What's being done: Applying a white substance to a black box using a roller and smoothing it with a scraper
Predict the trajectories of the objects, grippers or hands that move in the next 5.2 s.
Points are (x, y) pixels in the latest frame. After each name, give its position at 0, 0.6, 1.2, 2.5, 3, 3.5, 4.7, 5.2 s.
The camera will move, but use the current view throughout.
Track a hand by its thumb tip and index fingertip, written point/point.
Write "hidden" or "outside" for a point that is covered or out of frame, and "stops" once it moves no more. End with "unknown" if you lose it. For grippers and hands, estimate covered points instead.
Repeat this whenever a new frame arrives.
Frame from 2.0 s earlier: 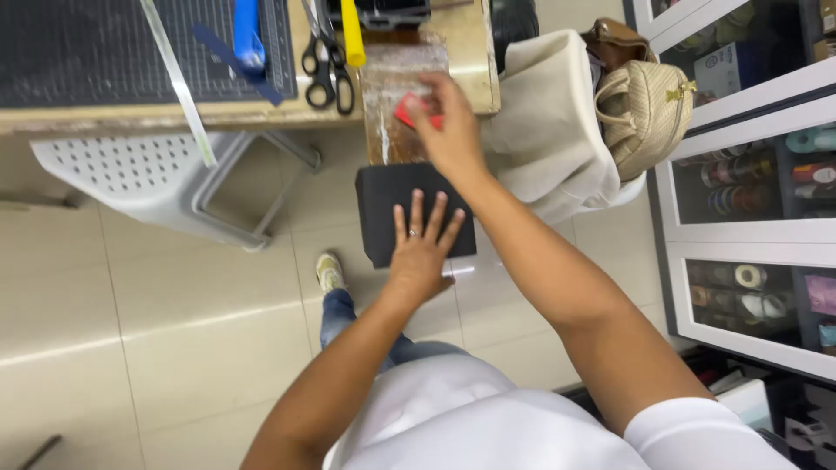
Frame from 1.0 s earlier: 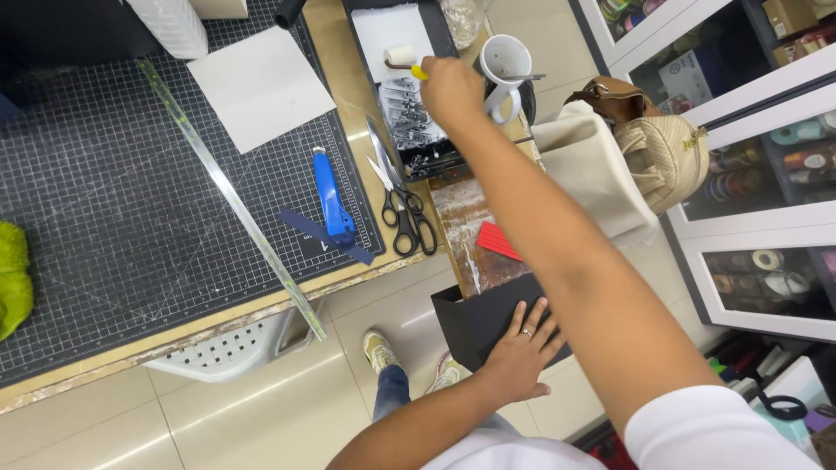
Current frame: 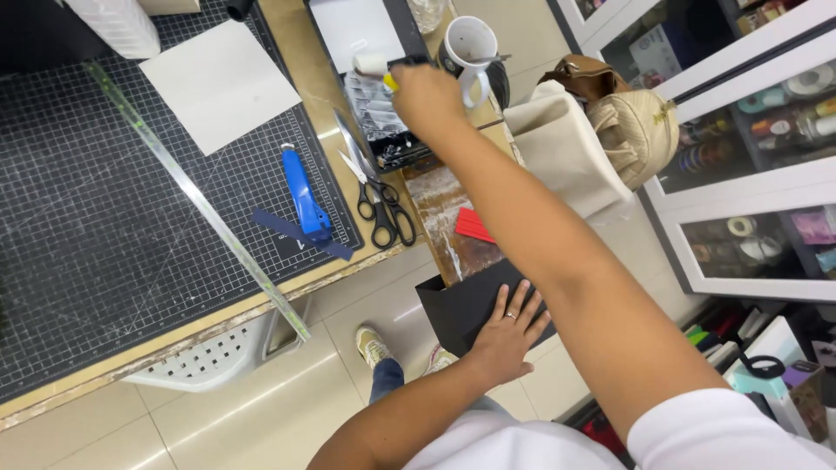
small roller with yellow handle: (389, 81) (406, 123) (403, 132) (587, 372) (570, 346) (584, 365) (570, 400) (534, 375)
cardboard box with black paper wrap: (481, 308) (483, 303) (480, 310) (483, 334) (476, 316) (475, 315) (482, 316) (481, 319)
left hand: (533, 369)/(549, 314) (532, 362)/(550, 310) (538, 330)/(558, 300) (506, 365)/(462, 341) (496, 347)/(457, 324) (496, 347)/(455, 322) (496, 353)/(463, 330) (495, 351)/(464, 329)
right hand: (416, 92)/(400, 89) (429, 127)/(427, 133) (427, 138)/(410, 131) (585, 377)/(579, 360) (570, 355)/(565, 334) (588, 380)/(582, 360) (580, 413)/(570, 390) (540, 380)/(532, 358)

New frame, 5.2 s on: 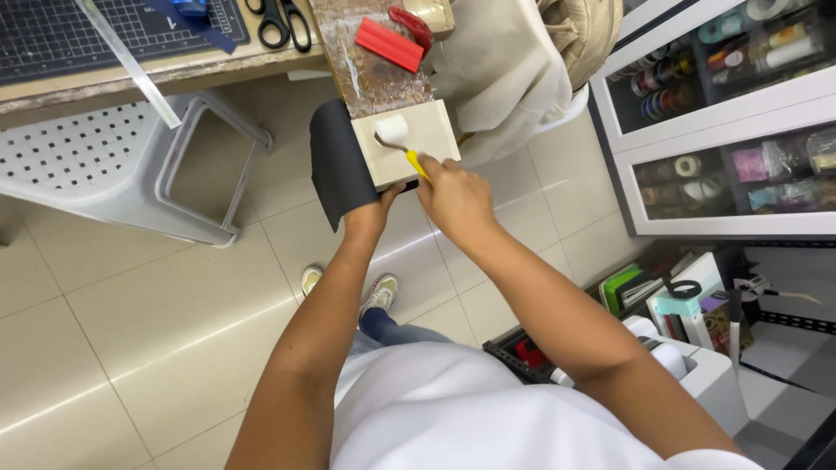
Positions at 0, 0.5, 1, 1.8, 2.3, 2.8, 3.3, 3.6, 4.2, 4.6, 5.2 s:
small roller with yellow handle: (411, 157) (408, 183) (408, 188) (398, 169) (472, 160) (470, 142) (436, 162) (494, 140) (446, 142) (437, 118) (423, 108)
right hand: (426, 182)/(422, 161) (427, 208)/(418, 189) (423, 216)/(421, 200) (413, 196)/(411, 178) (503, 174)/(487, 159) (497, 142)/(489, 137) (466, 161)/(452, 158) (522, 140)/(510, 135) (474, 141)/(460, 137) (466, 119)/(454, 114) (453, 106)/(437, 102)

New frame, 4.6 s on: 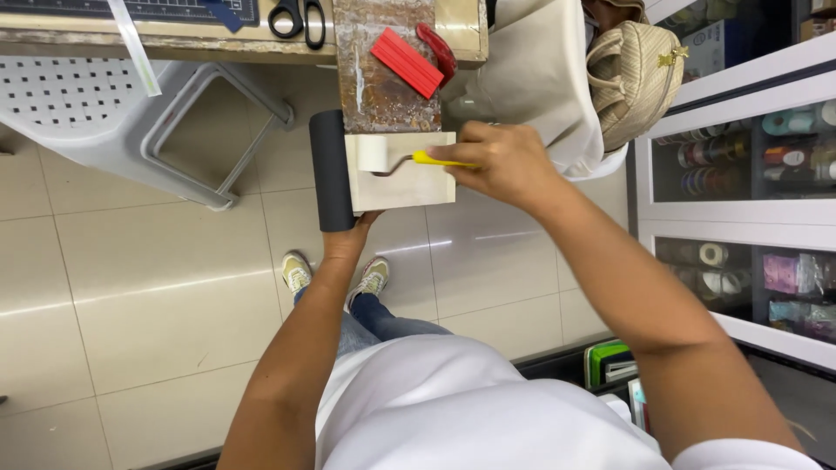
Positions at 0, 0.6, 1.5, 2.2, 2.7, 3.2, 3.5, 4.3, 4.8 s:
small roller with yellow handle: (417, 157) (404, 143) (488, 136) (403, 147) (454, 165) (442, 183) (441, 188) (409, 239) (393, 232)
left hand: (391, 207)/(356, 174) (389, 202)/(354, 172) (386, 201)/(355, 172) (383, 200)/(354, 172) (384, 204)/(354, 176) (382, 206)/(354, 178) (377, 205)/(351, 179) stops
right hand: (449, 165)/(435, 157) (437, 148)/(419, 140) (517, 145)/(506, 131) (437, 154)/(421, 144) (461, 200)/(462, 175) (441, 213)/(449, 192) (439, 216)/(446, 197) (405, 271)/(411, 250) (386, 265)/(392, 242)

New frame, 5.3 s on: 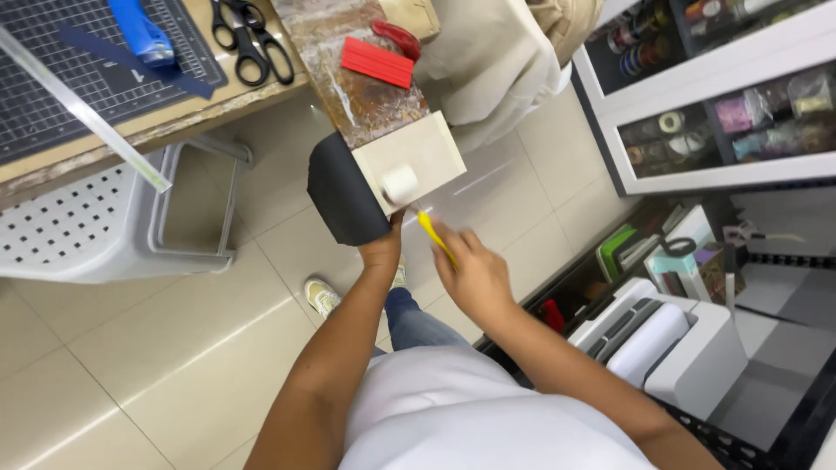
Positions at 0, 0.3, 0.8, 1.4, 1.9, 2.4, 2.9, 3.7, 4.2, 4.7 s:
small roller with yellow handle: (423, 217) (405, 178) (417, 202) outside outside stops
cardboard box with black paper wrap: (388, 171) (390, 169) (389, 169) (372, 183) (379, 178) (398, 166) (396, 166) (392, 170) stops
thin dark-handled paintbrush: hidden hidden hidden hidden hidden outside outside outside outside (423, 180)
left hand: (398, 207)/(370, 195) (400, 205)/(372, 194) (404, 202)/(375, 190) (414, 215)/(373, 193) (418, 211)/(368, 187) (421, 193)/(397, 178) (419, 196)/(383, 177) (420, 204)/(370, 185) (421, 206)/(373, 181) (418, 206)/(377, 178)
right hand: (437, 250)/(434, 226) (416, 207)/(414, 184) (428, 233)/(426, 212) outside outside outside outside outside outside (416, 172)/(406, 179)

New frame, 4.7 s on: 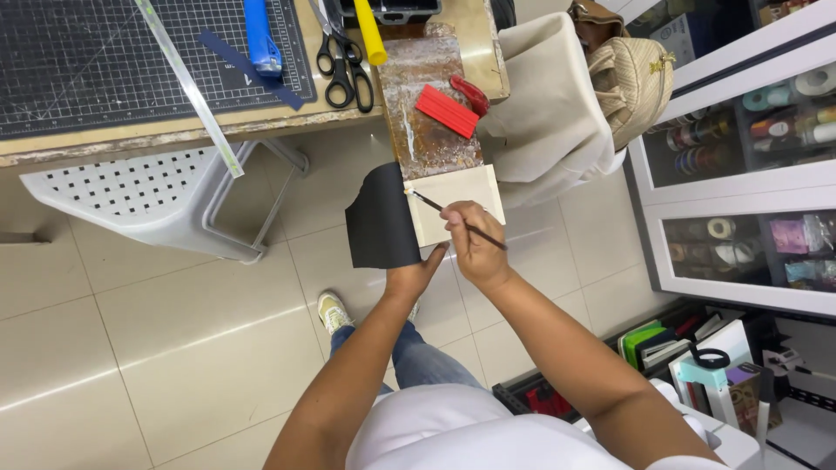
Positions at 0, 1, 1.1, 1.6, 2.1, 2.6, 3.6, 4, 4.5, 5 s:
thin dark-handled paintbrush: (457, 221) (451, 218) (450, 214) (448, 217) (457, 255) (476, 271) (457, 225) (458, 244) (479, 259) (494, 230)
right hand: (452, 212)/(442, 217) (448, 209)/(440, 220) (444, 204)/(436, 214) (444, 210)/(434, 218) (445, 247)/(443, 250) (462, 261)/(460, 268) (448, 219)/(445, 227) (445, 234)/(447, 243) (466, 247)/(461, 256) (471, 219)/(467, 236)

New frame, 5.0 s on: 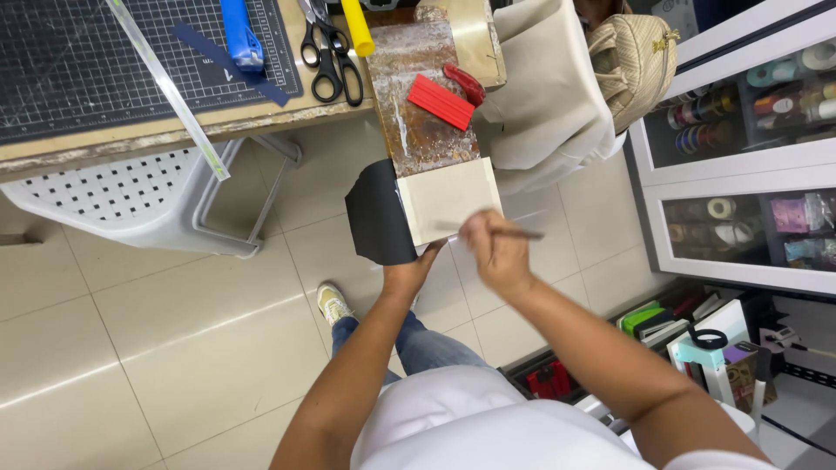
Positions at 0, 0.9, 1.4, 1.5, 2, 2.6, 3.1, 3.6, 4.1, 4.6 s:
cardboard box with black paper wrap: (427, 206) (428, 200) (437, 205) (435, 207) (433, 204) (431, 207) (435, 203) (438, 204) stops
thin dark-handled paintbrush: (490, 231) outside (580, 35) (581, 132) (564, 196) (568, 184) (572, 216) (578, 212) (566, 225) (576, 228)
left hand: (441, 241)/(406, 212) (443, 227)/(422, 207) (455, 235)/(429, 219) (444, 239)/(411, 210) (446, 240)/(417, 212) (442, 242)/(409, 215) (447, 237)/(413, 208) (451, 237)/(417, 207) (458, 236)/(421, 206) (458, 240)/(422, 207)
right hand: (466, 220)/(462, 237) outside (563, 14)/(547, 51) (583, 115)/(566, 137) (555, 183)/(547, 198) (559, 169)/(549, 183) (561, 201)/(554, 216) (567, 199)/(562, 217) (551, 215)/(553, 227) (563, 215)/(562, 231)

